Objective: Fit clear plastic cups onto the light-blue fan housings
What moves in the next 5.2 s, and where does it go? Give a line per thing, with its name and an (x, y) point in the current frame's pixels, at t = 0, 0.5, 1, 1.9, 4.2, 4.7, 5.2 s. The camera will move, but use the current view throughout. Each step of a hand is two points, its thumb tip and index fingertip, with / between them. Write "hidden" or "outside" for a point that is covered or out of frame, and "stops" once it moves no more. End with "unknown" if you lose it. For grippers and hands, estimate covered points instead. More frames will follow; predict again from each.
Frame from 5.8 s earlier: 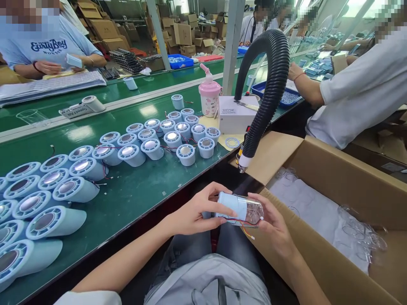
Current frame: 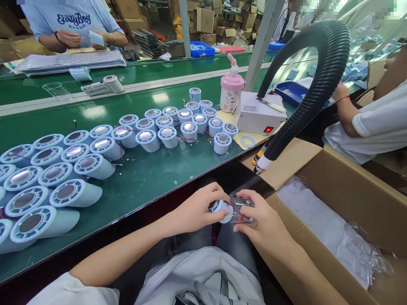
light-blue fan housing: (222, 211) (232, 214) (232, 222) (234, 225) hidden (153, 98) (153, 98)
clear plastic cup: (242, 210) (235, 215) (238, 224) (240, 227) hidden (154, 100) (154, 100)
light-blue fan housing: (168, 136) (168, 136) (168, 136) (168, 136) (168, 136) (164, 140) (199, 213)
left hand: (229, 213)/(232, 208) (234, 233)/(239, 198) (230, 249)/(243, 201) (229, 250)/(244, 205) unknown
right hand: (236, 223)/(238, 223) (249, 209)/(249, 219) (245, 240)/(245, 214) (251, 216)/(245, 211) unknown

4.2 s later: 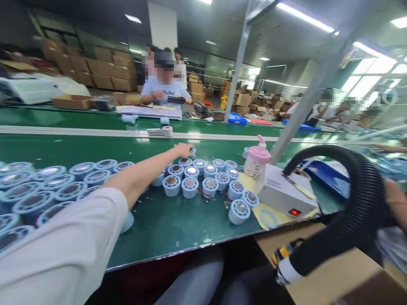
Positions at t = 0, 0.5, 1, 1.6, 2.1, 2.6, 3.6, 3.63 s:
light-blue fan housing: (189, 187) (191, 190) outside outside outside outside outside outside

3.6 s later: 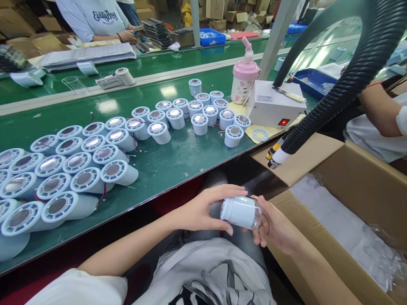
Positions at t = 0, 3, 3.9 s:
light-blue fan housing: (238, 212) (177, 83) (177, 83)
clear plastic cup: (247, 213) (178, 86) (178, 86)
light-blue fan housing: (159, 132) (201, 201) (226, 208)
left hand: (233, 238)/(249, 195) (205, 179)/(214, 194) (229, 232)/(237, 196)
right hand: (257, 194)/(246, 212) (240, 224)/(234, 201) (242, 202)/(250, 214)

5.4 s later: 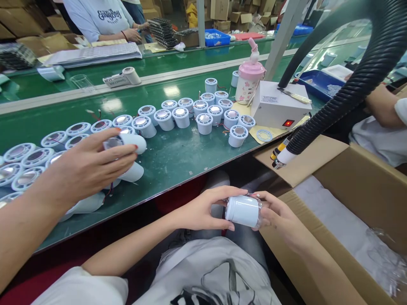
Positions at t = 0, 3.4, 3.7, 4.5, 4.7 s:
light-blue fan housing: (242, 211) (188, 80) stops
clear plastic cup: (248, 213) (188, 83) stops
light-blue fan housing: hidden (205, 196) (224, 204) (237, 200) (238, 198)
clear plastic cup: hidden (250, 206) (244, 195) (242, 201) (242, 200)
left hand: (236, 234)/(250, 193) (207, 176)/(212, 187) (234, 204)/(235, 199) (239, 220)/(246, 189) (241, 218)/(245, 185)
right hand: (257, 207)/(250, 200) (249, 213)/(242, 194) (245, 204)/(238, 201) (254, 190)/(257, 207) (252, 204)/(247, 200)

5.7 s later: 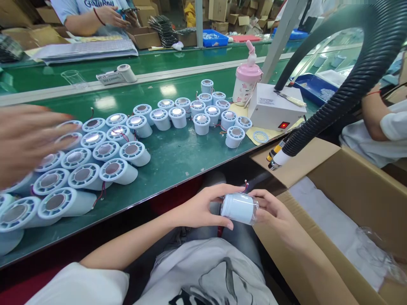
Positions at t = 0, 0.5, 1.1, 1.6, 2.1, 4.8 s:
light-blue fan housing: (238, 208) (240, 211) (243, 211) (244, 213) (242, 212) hidden
light-blue fan housing: (135, 153) (135, 153) (135, 153) (135, 153) (135, 153) (181, 177)
left hand: (235, 233)/(246, 190) (234, 236)/(249, 194) (239, 235)/(251, 196) (237, 239)/(250, 193) (237, 232)/(246, 191) (193, 185)/(186, 165)
right hand: (253, 208)/(248, 198) (257, 196)/(249, 206) (260, 195)/(244, 226) (254, 226)/(250, 198) (256, 217)/(244, 197) unknown

